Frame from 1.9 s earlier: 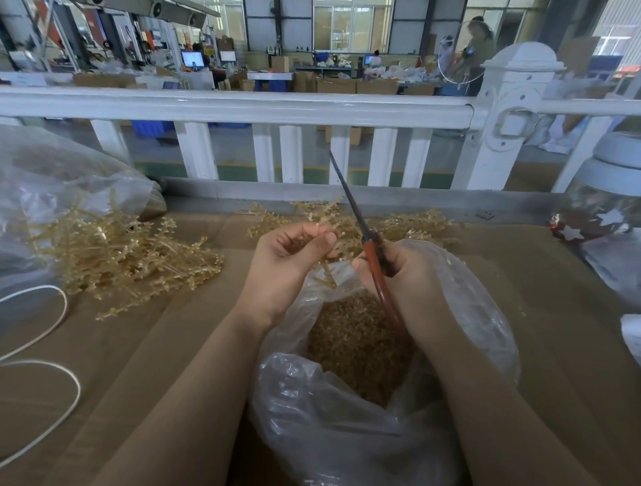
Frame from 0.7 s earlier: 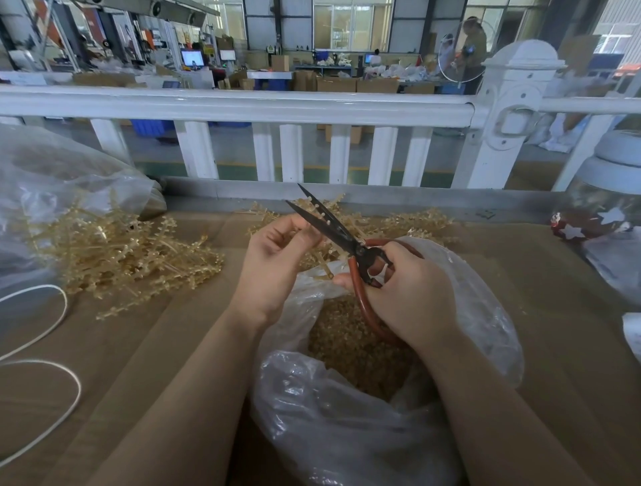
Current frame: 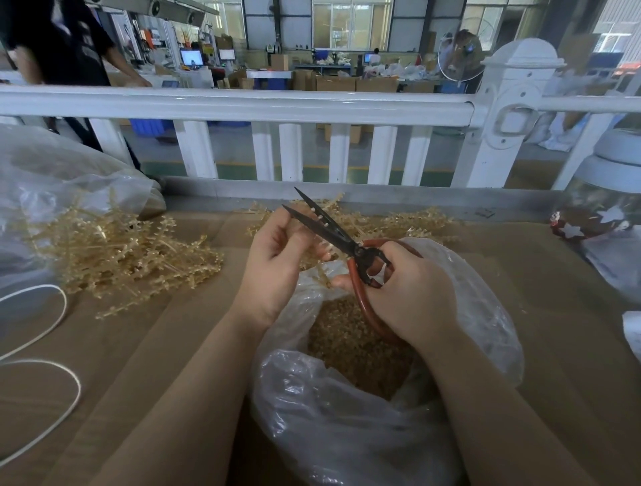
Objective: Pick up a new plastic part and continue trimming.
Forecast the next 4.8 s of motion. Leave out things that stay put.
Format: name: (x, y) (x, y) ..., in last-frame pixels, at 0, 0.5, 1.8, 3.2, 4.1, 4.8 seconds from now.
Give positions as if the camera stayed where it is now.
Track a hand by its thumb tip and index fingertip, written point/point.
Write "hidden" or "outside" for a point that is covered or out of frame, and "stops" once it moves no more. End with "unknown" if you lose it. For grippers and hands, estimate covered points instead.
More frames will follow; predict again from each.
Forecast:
red-handled scissors: (357, 252) (358, 251) (357, 253) (409, 225) (380, 227) (359, 245)
golden plastic branched sprue: (319, 253) (319, 253) (322, 259) (351, 256) (349, 251) (297, 213)
left hand: (310, 230)/(322, 227) (312, 227)/(325, 232) (316, 242)/(332, 243) (345, 266)/(351, 255) (348, 259)/(347, 250) (311, 231)/(313, 226)
right hand: (334, 272)/(360, 262) (334, 277)/(364, 267) (330, 278)/(353, 259) (374, 238)/(368, 255) (350, 267)/(357, 253) (332, 275)/(354, 264)

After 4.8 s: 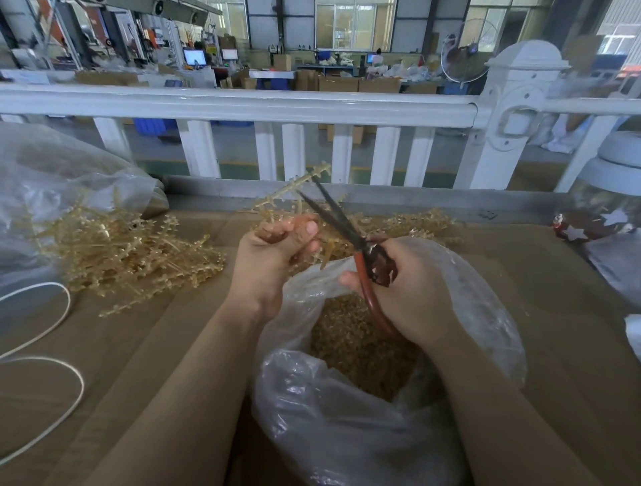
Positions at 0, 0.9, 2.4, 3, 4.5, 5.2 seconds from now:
red-handled scissors: (363, 246) (359, 254) (355, 257) (353, 264) (358, 255) (359, 254)
golden plastic branched sprue: (301, 212) (309, 213) (323, 228) (294, 217) (315, 249) (324, 255)
left hand: (314, 231)/(316, 226) (319, 234)/(320, 238) (319, 244)/(323, 247) (289, 229)/(303, 229) (314, 239)/(319, 226) (326, 247)/(327, 248)
right hand: (335, 275)/(357, 264) (339, 279)/(366, 268) (333, 280)/(352, 256) (329, 287)/(350, 261) (335, 283)/(364, 268) (338, 277)/(370, 266)

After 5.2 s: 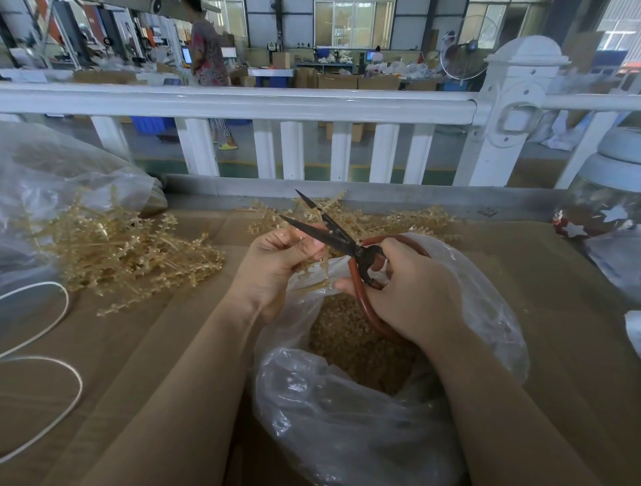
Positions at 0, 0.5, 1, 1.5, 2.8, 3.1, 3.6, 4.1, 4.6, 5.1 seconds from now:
red-handled scissors: (358, 252) (356, 250) (359, 250) (358, 249) (386, 227) (380, 230) (420, 216) (416, 214) (358, 242) (357, 250)
golden plastic branched sprue: (322, 253) (322, 253) (326, 258) (327, 262) (328, 249) (335, 252) (357, 236) (346, 224) (324, 224) (315, 215)
left hand: (324, 244)/(325, 246) (326, 238)/(326, 241) (327, 248)/(323, 233) (318, 236)/(325, 230) (315, 227)/(316, 228) (328, 234)/(327, 236) (344, 262)/(352, 252) (327, 246)/(341, 246) (320, 238)/(327, 234) (312, 233)/(317, 225)
right hand: (337, 275)/(369, 264) (339, 273)/(365, 267) (337, 272)/(368, 259) (335, 273)/(372, 264) (361, 242)/(378, 269) (356, 255)/(360, 259) (387, 235)/(385, 243) (391, 226)/(383, 241) (334, 269)/(348, 263) (332, 274)/(365, 257)

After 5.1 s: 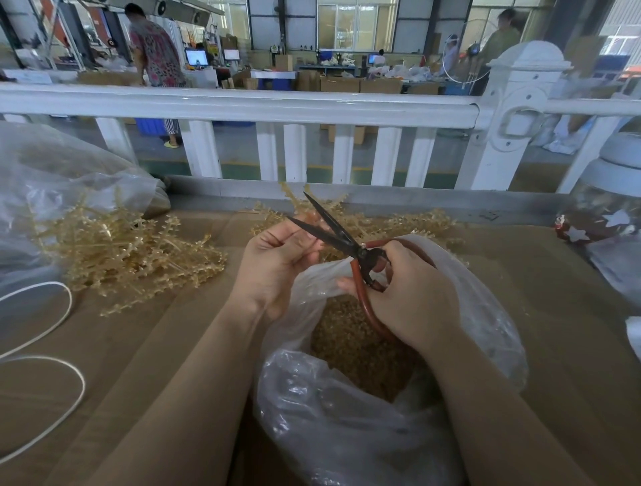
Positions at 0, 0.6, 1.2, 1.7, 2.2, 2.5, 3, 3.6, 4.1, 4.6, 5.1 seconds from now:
red-handled scissors: (360, 253) (360, 253) (361, 251) (361, 253) (360, 252) (361, 253) (360, 253) (364, 248) (379, 234) (374, 236) (367, 247)
golden plastic branched sprue: (319, 218) (318, 215) (321, 211) (325, 211) (323, 211) (323, 215) (328, 215) (331, 216) (342, 225) (354, 224) (345, 217)
left hand: (315, 236)/(319, 228) (319, 235)/(323, 224) (320, 237)/(326, 227) (323, 239)/(326, 234) (321, 240)/(321, 236) (321, 239)/(319, 237) (320, 245)/(326, 240) (328, 243)/(327, 239) (352, 261)/(351, 262) (340, 242)/(343, 245) (321, 235)/(325, 242)
right hand: (335, 277)/(368, 261) (340, 278)/(372, 270) (339, 278)/(372, 265) (339, 276)/(372, 273) (340, 275)/(367, 268) (338, 276)/(368, 270) (344, 276)/(373, 272) (345, 270)/(365, 274) (354, 261)/(357, 266) (354, 264)/(358, 270) (339, 273)/(368, 264)

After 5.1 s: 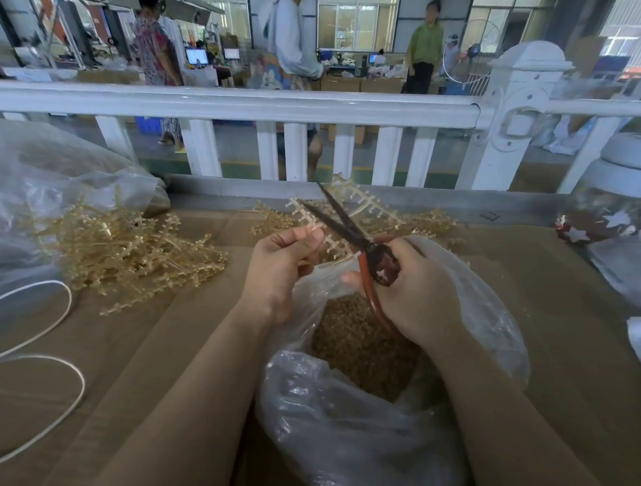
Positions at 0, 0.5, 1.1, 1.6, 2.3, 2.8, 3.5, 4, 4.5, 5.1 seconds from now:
red-handled scissors: (368, 248) (361, 252) (360, 251) (360, 252) (369, 242) (373, 237) (359, 257) stops
golden plastic branched sprue: (346, 216) (335, 224) (337, 219) (336, 219) (350, 242) (337, 234) (336, 227) (338, 228) (341, 231) (342, 233)
left hand: (321, 235)/(325, 242) (323, 236)/(329, 243) (318, 233)/(320, 240) (319, 233)/(319, 239) (344, 254)/(343, 254) (315, 237)/(315, 240) (323, 245)/(327, 245) (323, 243)/(327, 241) (325, 250)/(330, 244) (317, 241)/(328, 242)
right hand: (339, 273)/(369, 264) (337, 280)/(371, 264) (337, 278)/(390, 284) (342, 275)/(376, 277) (354, 266)/(362, 272) (362, 252)/(372, 264) (352, 279)/(370, 272) (347, 272)/(374, 279) (341, 277)/(374, 275) (341, 281)/(369, 272)

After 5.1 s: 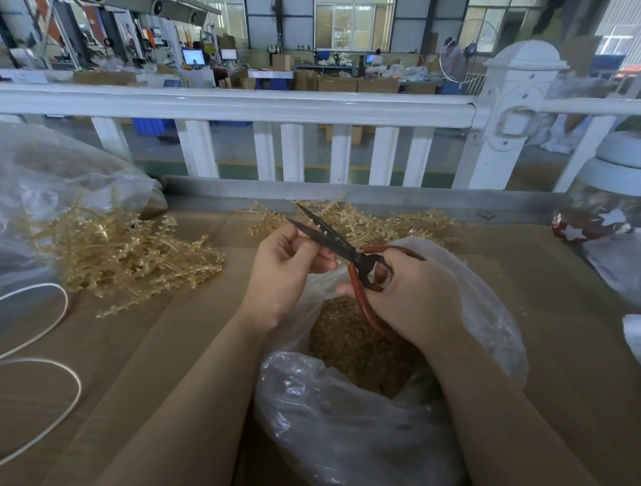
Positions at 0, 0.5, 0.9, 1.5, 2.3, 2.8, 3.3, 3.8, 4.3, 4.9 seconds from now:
red-handled scissors: (357, 259) (358, 258) (358, 258) (357, 256) (379, 231) (388, 231) (383, 234) (403, 223) (369, 239) (373, 234)
golden plastic branched sprue: (339, 233) (340, 233) (340, 232) (341, 233) (354, 241) (355, 245) (360, 246) (349, 249) (339, 251) (349, 248)
left hand: (314, 241)/(325, 241) (319, 246)/(330, 243) (318, 246)/(332, 242) (322, 247)/(333, 244) (321, 239)/(330, 241) (329, 245)/(335, 253) (350, 281)/(352, 281) (340, 273)/(344, 273) (337, 248)/(339, 244) (343, 255)/(347, 249)
right hand: (338, 281)/(366, 271) (339, 278)/(371, 274) (335, 283)/(363, 272) (336, 279)/(362, 274) (357, 254)/(365, 260) (368, 248)/(372, 256) (362, 254)/(365, 249) (374, 239)/(379, 236) (343, 262)/(349, 263) (346, 261)/(351, 257)

